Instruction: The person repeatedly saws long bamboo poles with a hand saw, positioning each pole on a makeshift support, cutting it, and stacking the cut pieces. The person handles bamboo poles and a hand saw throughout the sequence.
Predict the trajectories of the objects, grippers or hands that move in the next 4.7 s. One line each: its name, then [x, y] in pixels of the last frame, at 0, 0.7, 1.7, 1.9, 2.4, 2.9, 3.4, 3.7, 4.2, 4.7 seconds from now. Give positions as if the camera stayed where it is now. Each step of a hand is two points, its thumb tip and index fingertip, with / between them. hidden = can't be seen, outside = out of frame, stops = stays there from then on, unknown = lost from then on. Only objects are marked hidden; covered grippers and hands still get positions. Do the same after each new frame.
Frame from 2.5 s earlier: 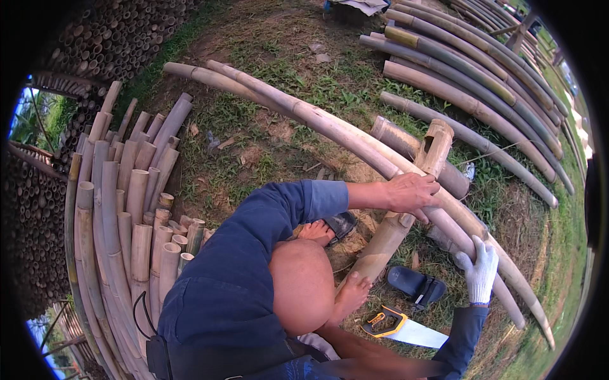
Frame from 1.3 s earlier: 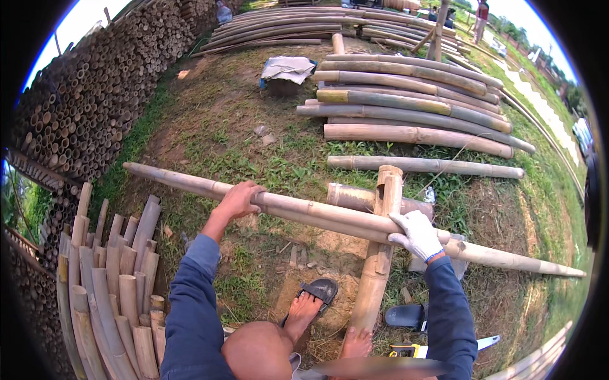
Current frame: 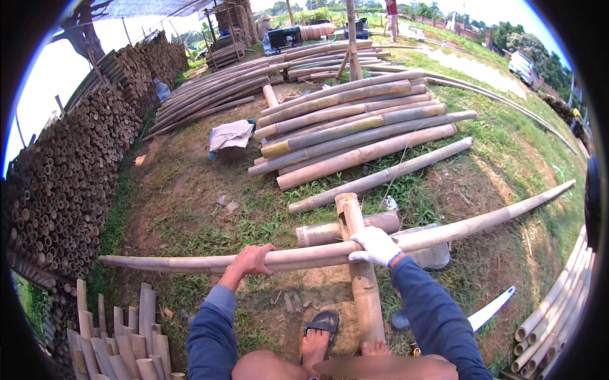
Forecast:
hand saw with yellow and black handle: [481, 318] [481, 318] [481, 318] [481, 318] [454, 368] hidden [374, 282] [361, 281] [405, 317] [357, 259]
split bamboo measuring strip: [262, 258] [244, 258] [238, 256] [239, 256] [247, 254] [233, 255] [230, 256] [231, 256] [253, 252] [232, 272]
long bamboo pole: [352, 252] [352, 252] [373, 246] [374, 247] [374, 246] [357, 246] [358, 247] [358, 247] [368, 246] [367, 245]
left hand: [272, 275]/[271, 250] [322, 271]/[320, 240] [296, 270]/[293, 242] [302, 266]/[294, 241] [304, 264]/[296, 240] [307, 264]/[299, 239] [304, 265]/[296, 241] [301, 264]/[292, 242] [298, 265]/[292, 243] [292, 285]/[297, 265]
right hand: [350, 258]/[353, 241] [386, 350]/[396, 342] [364, 344]/[375, 336] [367, 343]/[378, 334] [403, 359]/[413, 347] unknown

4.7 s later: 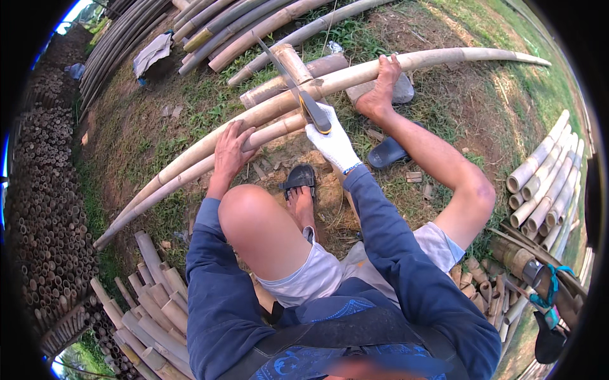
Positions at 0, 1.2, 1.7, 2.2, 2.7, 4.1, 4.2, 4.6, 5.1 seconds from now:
hand saw with yellow and black handle: [295, 87] [344, 153] [344, 143] [336, 125] [303, 112] [317, 143] [306, 97] [338, 149] [343, 165]
split bamboo measuring strip: [200, 169] [203, 193] stops
long bamboo pole: [319, 87] [301, 99] [300, 97] [314, 93] [307, 96] [310, 95] [320, 90] [314, 92] [313, 94]
left hand: [256, 151]/[254, 130] [276, 126]/[265, 111] [274, 125]/[263, 110] [278, 124]/[268, 107] [271, 125]/[261, 107] stops
right hand: [305, 128]/[311, 106] [346, 188]/[349, 166] [355, 191]/[361, 171] [347, 183]/[352, 161] [315, 150]/[321, 124] [337, 196]/[342, 169] [317, 146]/[323, 122] [352, 212]/[359, 186] [359, 224]/[361, 198]

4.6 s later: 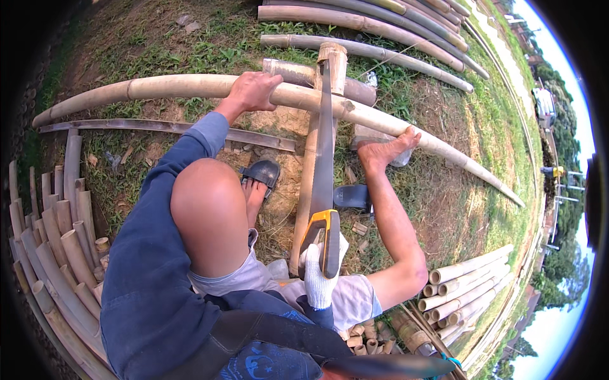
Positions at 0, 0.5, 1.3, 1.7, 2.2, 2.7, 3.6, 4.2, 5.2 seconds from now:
hand saw with yellow and black handle: [324, 171] [320, 193] [367, 141] [380, 166] [364, 170] [360, 188] [368, 122] [359, 135] [356, 112]
long bamboo pole: [338, 106] [335, 107] [348, 110] [347, 111] [345, 109] [346, 108] [353, 116] [344, 107] [350, 112]
right hand: [307, 239]/[327, 220] [308, 253]/[324, 232] [316, 168]/[335, 151] [309, 200]/[331, 179] [304, 235]/[324, 213] [304, 256]/[325, 237] [310, 143]/[329, 128] [310, 170]/[330, 151] [313, 148]/[331, 133]

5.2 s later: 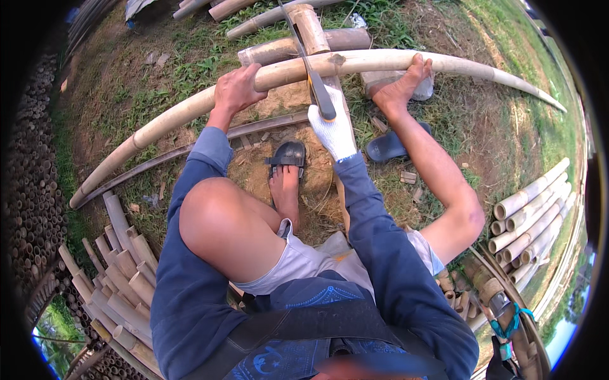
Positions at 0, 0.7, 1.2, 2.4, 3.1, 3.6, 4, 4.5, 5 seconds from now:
hand saw with yellow and black handle: [309, 68] [309, 57] [309, 87] [306, 103] [232, 162] stops
long bamboo pole: [328, 65] [329, 62] [321, 63] [458, 76] stops
shorter bamboo pole section: hidden hidden hidden [180, 156] [179, 178] [194, 161] [119, 206] [153, 374] outside
left hand: [263, 92]/[255, 67] [264, 93]/[257, 68] [259, 94]/[252, 69] [249, 155]/[247, 122] [167, 175]/[153, 181] [174, 160]/[186, 145] [111, 262]/[105, 233] outside outside
right hand: [311, 117]/[321, 94] [306, 101]/[316, 81] [318, 147]/[328, 123] [303, 176]/[306, 149] [385, 127]/[376, 116] [464, 132]/[445, 115] [454, 89]/[425, 66] [44, 208]/[63, 191] [103, 306]/[88, 277]

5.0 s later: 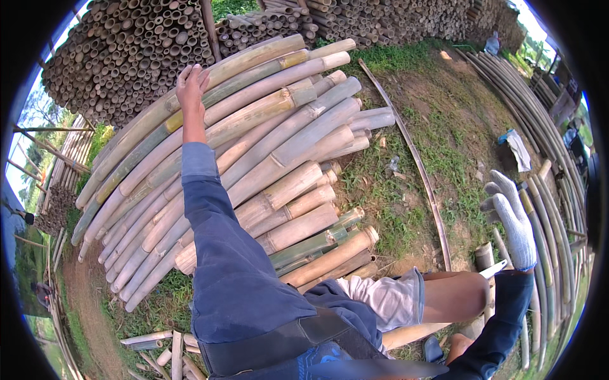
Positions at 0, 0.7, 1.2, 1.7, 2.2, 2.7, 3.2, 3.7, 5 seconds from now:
hand saw with yellow and black handle: [493, 271] [493, 271] [486, 303] outside outside outside outside outside [422, 379]
split bamboo measuring strip: [417, 160] [417, 160] [417, 160] [417, 160] [417, 160] [417, 160] [417, 160] [417, 160] [453, 233]
long bamboo pole: [494, 370] [494, 370] [494, 370] outside outside [482, 324] [498, 314] [501, 284] [501, 284]
left hand: [199, 66]/[195, 66] [450, 264]/[447, 253] [446, 265]/[440, 264] [486, 319]/[494, 316] [467, 286]/[484, 285] [462, 160]/[470, 148] [472, 276]/[486, 273] [432, 188]/[434, 168] [473, 209]/[464, 211]
right hand: [499, 197]/[493, 177] [432, 365]/[432, 360] [442, 312]/[447, 311] [448, 354]/[450, 350] outside outside outside [403, 377]/outside [480, 309]/[493, 295]

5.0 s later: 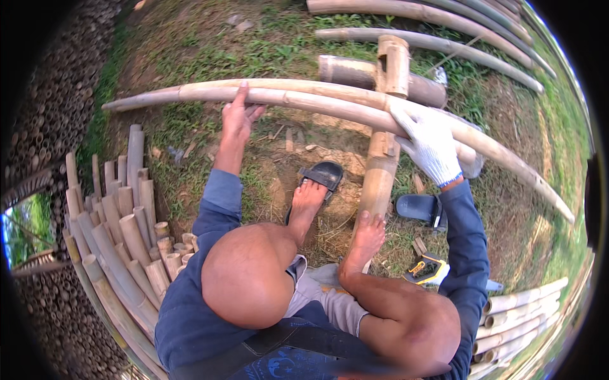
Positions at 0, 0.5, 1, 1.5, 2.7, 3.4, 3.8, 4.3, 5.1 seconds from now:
hand saw with yellow and black handle: [438, 274] [438, 274] [438, 274] [438, 274] [451, 282] [497, 362] [408, 160] [400, 148] [369, 184]
split bamboo measuring strip: [290, 99] [296, 80] [245, 82] [277, 86] [252, 84] [245, 80] [240, 87] [244, 84] [229, 91]
long bamboo pole: [381, 102] [403, 114] [350, 103] [379, 108] [394, 108] [377, 101] [364, 101] stops
left hand: [245, 83]/[252, 89] [250, 76]/[253, 77] [224, 82]/[227, 80] [283, 79]/[272, 79] [270, 101]/[274, 76] [273, 101]/[278, 74] [274, 103]/[277, 77] [276, 104]/[278, 77] [270, 106]/[272, 80]
right hand: [401, 139]/[394, 110] [416, 109]/[410, 95] [391, 115]/[386, 88] [399, 116]/[404, 93] [416, 262]/[424, 268] [453, 363]/[466, 361] [380, 218]/[397, 205] [360, 190]/[389, 173] [341, 244]/[366, 223]

